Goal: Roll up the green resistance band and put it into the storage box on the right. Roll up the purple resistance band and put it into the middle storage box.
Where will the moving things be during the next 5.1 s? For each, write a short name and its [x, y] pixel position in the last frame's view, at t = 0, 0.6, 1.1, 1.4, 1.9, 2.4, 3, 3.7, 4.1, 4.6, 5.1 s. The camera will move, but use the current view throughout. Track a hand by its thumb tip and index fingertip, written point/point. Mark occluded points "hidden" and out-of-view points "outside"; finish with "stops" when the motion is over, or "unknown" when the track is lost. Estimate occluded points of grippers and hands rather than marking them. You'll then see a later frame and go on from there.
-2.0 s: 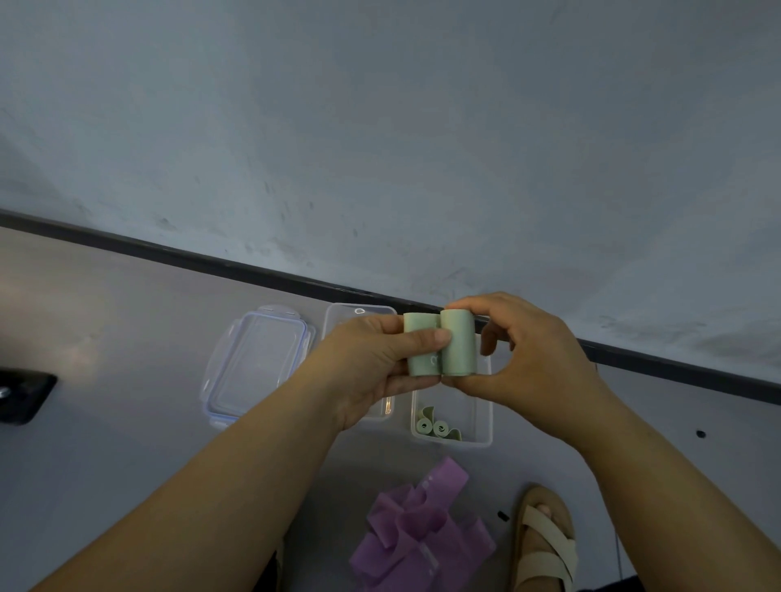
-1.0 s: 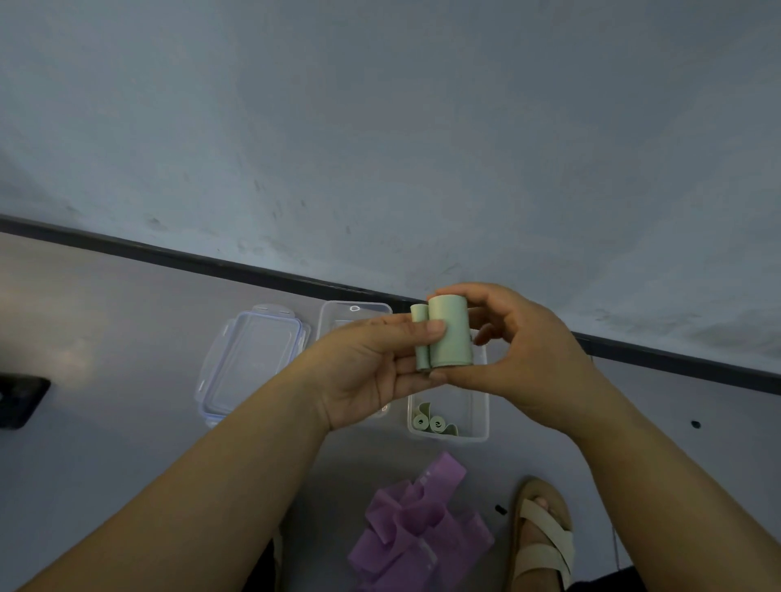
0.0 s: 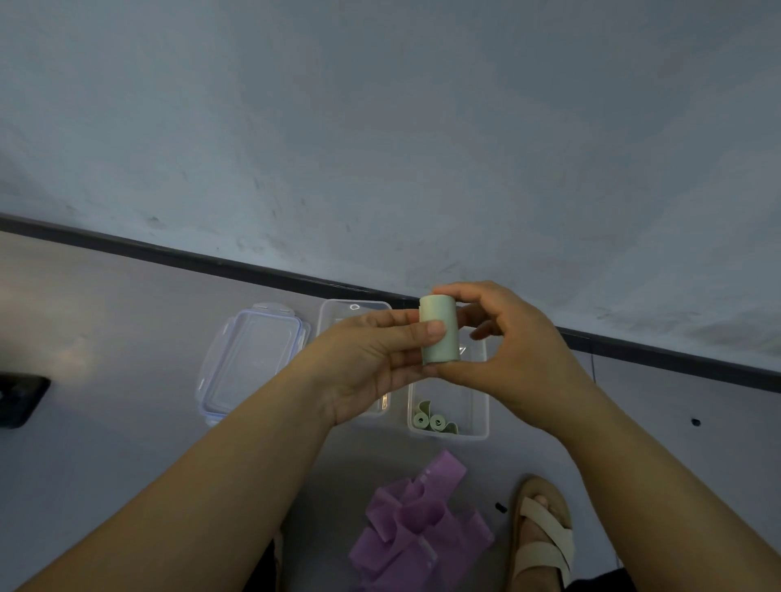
green resistance band: [439, 328] [446, 352] [510, 396] [533, 429] [480, 409] [468, 422] stops
purple resistance band: [419, 526] [419, 526] [419, 526] [419, 526] [419, 526] [419, 526] [419, 526] [419, 526] [419, 526] [419, 526] [416, 506]
left hand: [440, 333]/[448, 321] [448, 361]/[453, 327] [504, 400]/[509, 377] [464, 420]/[464, 418] [435, 416]/[437, 412] [429, 417]/[429, 420] [429, 417]/[433, 420] [431, 415]/[435, 417] [424, 423]/[428, 424] [397, 490]/[388, 468] [406, 477]/[399, 483]
right hand: [423, 365]/[432, 294] [445, 350]/[445, 318] [508, 402]/[507, 376] [531, 433]/[534, 420] [475, 408]/[473, 399] [471, 417]/[465, 414] [471, 418]/[460, 414] [469, 408]/[460, 406] [460, 410]/[451, 408] [447, 476]/[472, 460] [417, 455]/[418, 460]

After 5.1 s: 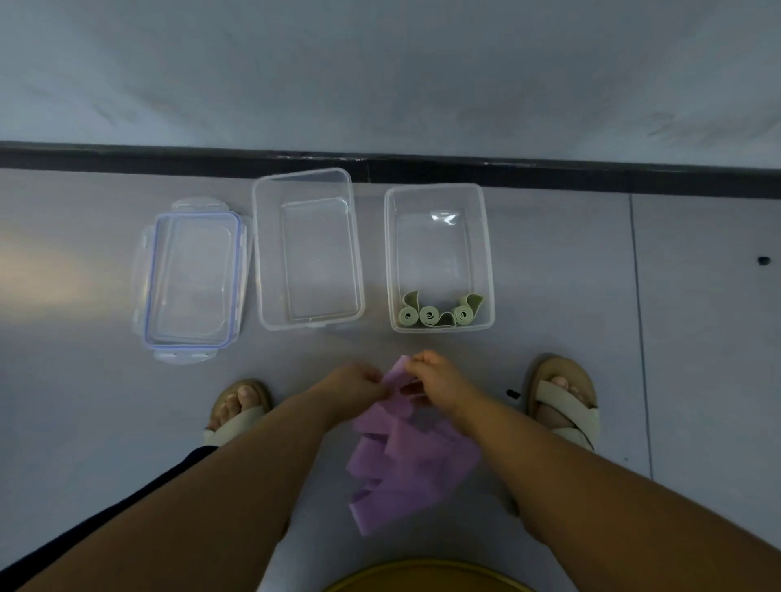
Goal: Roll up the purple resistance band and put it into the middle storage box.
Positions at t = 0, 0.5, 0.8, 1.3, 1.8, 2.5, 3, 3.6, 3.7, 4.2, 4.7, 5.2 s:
purple resistance band: [409, 415] [380, 442] [314, 514] hidden hidden [390, 236] [384, 213] [275, 163] [305, 90] [325, 242] [302, 213] [285, 190]
left hand: [391, 388]/[385, 394] [340, 358]/[367, 363] [34, 379]/[152, 347] unknown
right hand: [401, 361]/[402, 368] [375, 438]/[361, 432] [561, 473]/[527, 514] unknown

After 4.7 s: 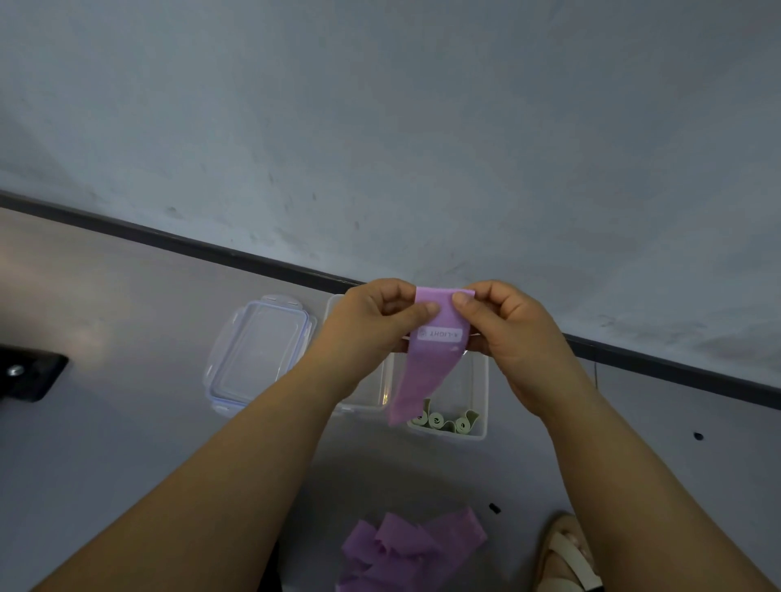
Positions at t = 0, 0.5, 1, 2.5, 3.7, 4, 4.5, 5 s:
purple resistance band: [434, 342] [437, 336] [433, 340] [426, 339] [426, 340] [424, 337] [399, 399] [412, 389]
left hand: [434, 304]/[435, 302] [425, 289]/[436, 276] [438, 299]/[440, 291] [429, 305]/[434, 292] [429, 307]/[431, 279] [431, 302]/[436, 296] [424, 371]/[441, 371] [428, 365]/[442, 378]
right hand: [454, 291]/[448, 297] [464, 295]/[449, 285] [463, 299]/[446, 299] [450, 296]/[445, 288] [441, 306]/[436, 297] [441, 313]/[442, 297] [423, 424]/[393, 341] [429, 431]/[401, 343]

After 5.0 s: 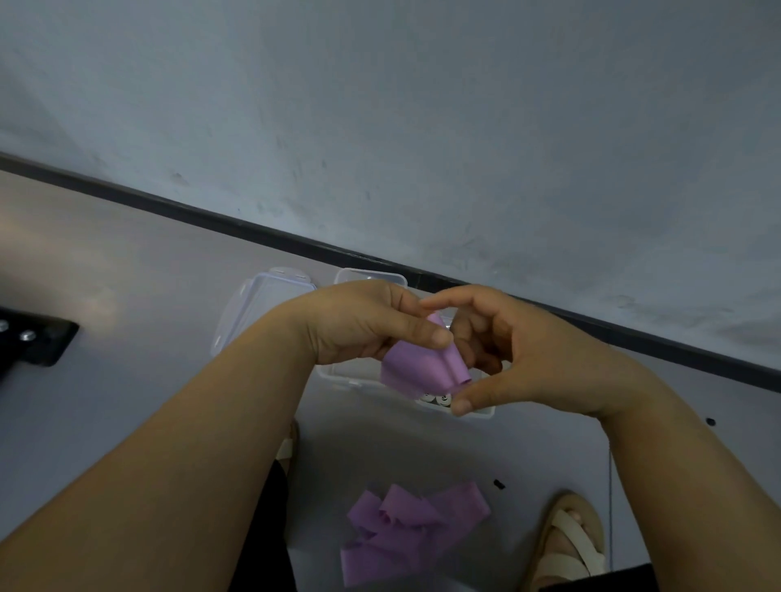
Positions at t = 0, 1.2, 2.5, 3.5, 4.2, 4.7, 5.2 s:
purple resistance band: [427, 364] [449, 319] [441, 310] [430, 329] [466, 327] [444, 341] [438, 344]
left hand: [445, 340]/[460, 353] [455, 281]/[458, 267] [448, 278]/[452, 264] [462, 305]/[463, 305] [472, 345]/[479, 340] [482, 325]/[480, 343] [474, 370]/[485, 350]
right hand: [445, 408]/[417, 316] [466, 278]/[468, 264] [459, 284]/[464, 261] [447, 360]/[439, 264] [494, 364]/[463, 279] [493, 367]/[460, 285] [481, 384]/[450, 293]

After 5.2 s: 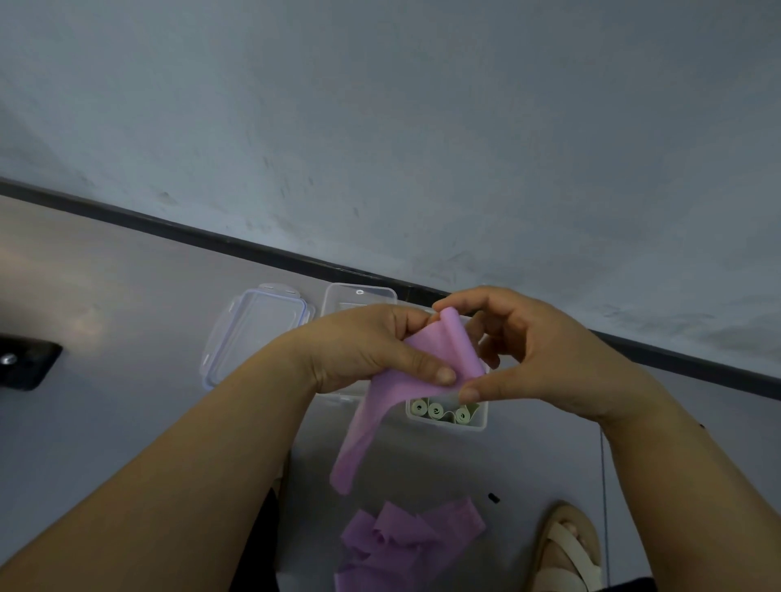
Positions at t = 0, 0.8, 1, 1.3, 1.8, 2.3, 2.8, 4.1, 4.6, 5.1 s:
purple resistance band: [422, 363] [432, 360] [427, 373] [434, 376] [436, 370] [433, 372] [432, 321] [443, 315] [423, 321] [417, 381]
left hand: [459, 387]/[469, 367] [455, 387]/[476, 367] [464, 365]/[470, 372] [476, 350]/[475, 374] [470, 345]/[468, 366] [481, 350]/[468, 363] [452, 294]/[455, 291] [434, 293]/[439, 256] [432, 302]/[441, 295] [441, 358]/[456, 365]
right hand: [464, 403]/[432, 311] [493, 393]/[451, 308] [473, 399]/[441, 319] [469, 404]/[435, 325] [452, 412]/[433, 319] [451, 407]/[435, 308] [489, 277]/[453, 301] [463, 281]/[455, 276] [443, 332]/[443, 292] [427, 421]/[401, 323]

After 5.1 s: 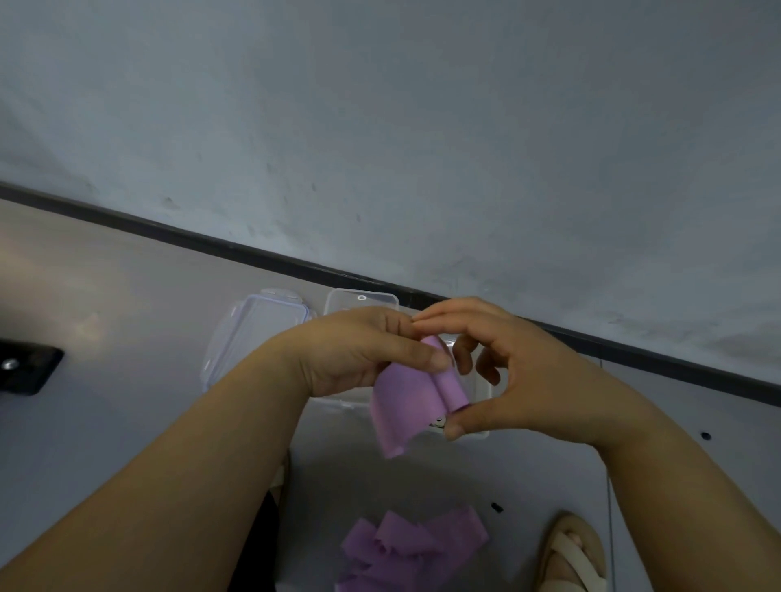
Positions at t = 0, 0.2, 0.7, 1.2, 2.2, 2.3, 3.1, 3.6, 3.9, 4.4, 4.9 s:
purple resistance band: [420, 391] [422, 386] [424, 382] [421, 377] [439, 330] [438, 330] [439, 323] [431, 323] [435, 328] [418, 379] [423, 393]
left hand: [444, 366]/[459, 374] [460, 372]/[463, 381] [472, 369]/[461, 382] [460, 355]/[453, 373] [444, 299]/[451, 298] [441, 304]/[451, 294] [445, 302]/[446, 288] [439, 315]/[439, 291] [441, 312]/[442, 290] [442, 361]/[451, 357] [459, 381]/[464, 386]
right hand: [430, 431]/[404, 331] [433, 424]/[412, 334] [438, 419]/[420, 324] [441, 413]/[426, 312] [451, 301]/[453, 297] [449, 308]/[455, 295] [455, 299]/[448, 289] [454, 296]/[446, 294] [452, 302]/[448, 296] [424, 411]/[406, 306] [431, 434]/[417, 350]

